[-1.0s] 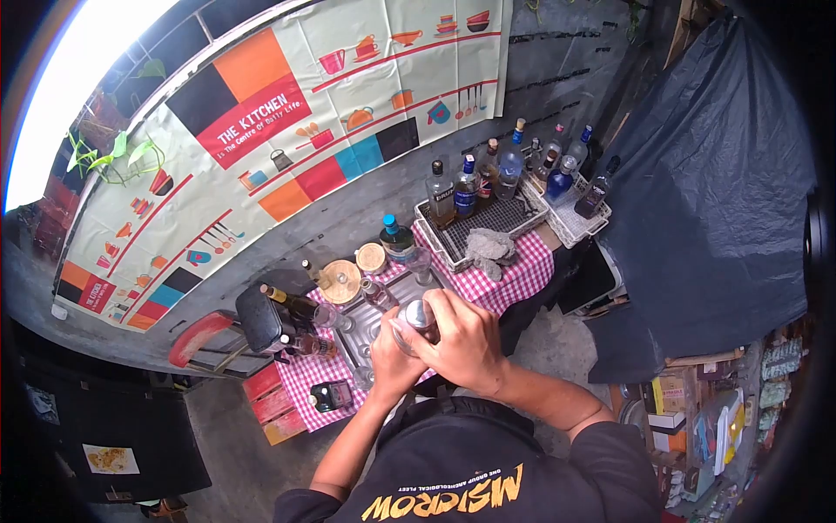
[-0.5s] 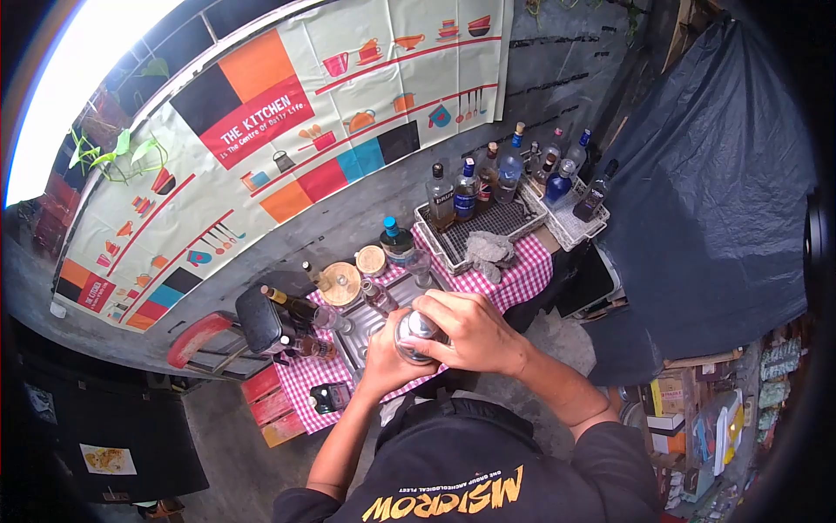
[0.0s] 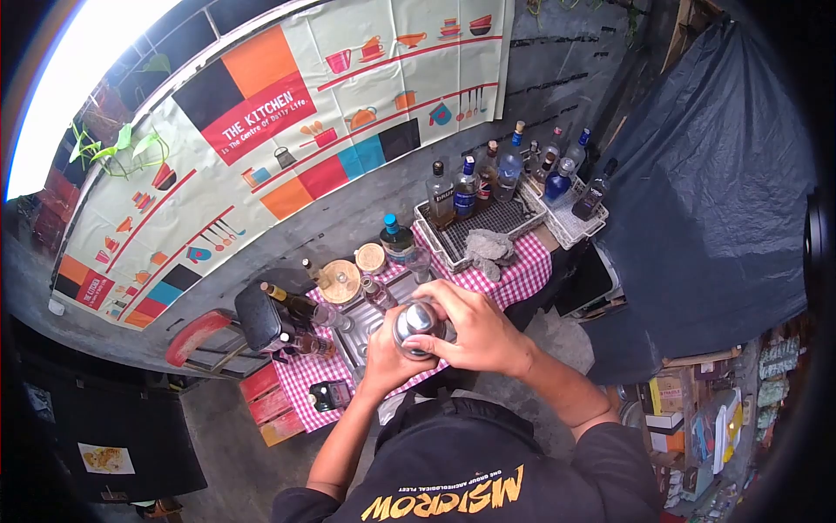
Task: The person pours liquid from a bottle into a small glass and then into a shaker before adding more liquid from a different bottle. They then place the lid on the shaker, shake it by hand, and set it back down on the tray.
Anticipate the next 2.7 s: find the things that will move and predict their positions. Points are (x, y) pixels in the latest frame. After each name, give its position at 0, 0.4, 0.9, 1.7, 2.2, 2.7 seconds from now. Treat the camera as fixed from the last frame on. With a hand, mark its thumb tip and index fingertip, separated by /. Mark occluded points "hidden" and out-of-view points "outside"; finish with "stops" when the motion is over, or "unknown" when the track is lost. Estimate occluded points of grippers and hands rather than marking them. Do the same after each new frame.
small steel shaker cap: (418, 318) (428, 317) (429, 326) (429, 330) (432, 321) (440, 310)
right hand: (409, 345)/(417, 298) (415, 333)/(431, 307) (424, 352)/(419, 315) (437, 349)/(412, 314) (440, 334)/(412, 308) (435, 335)/(429, 296)

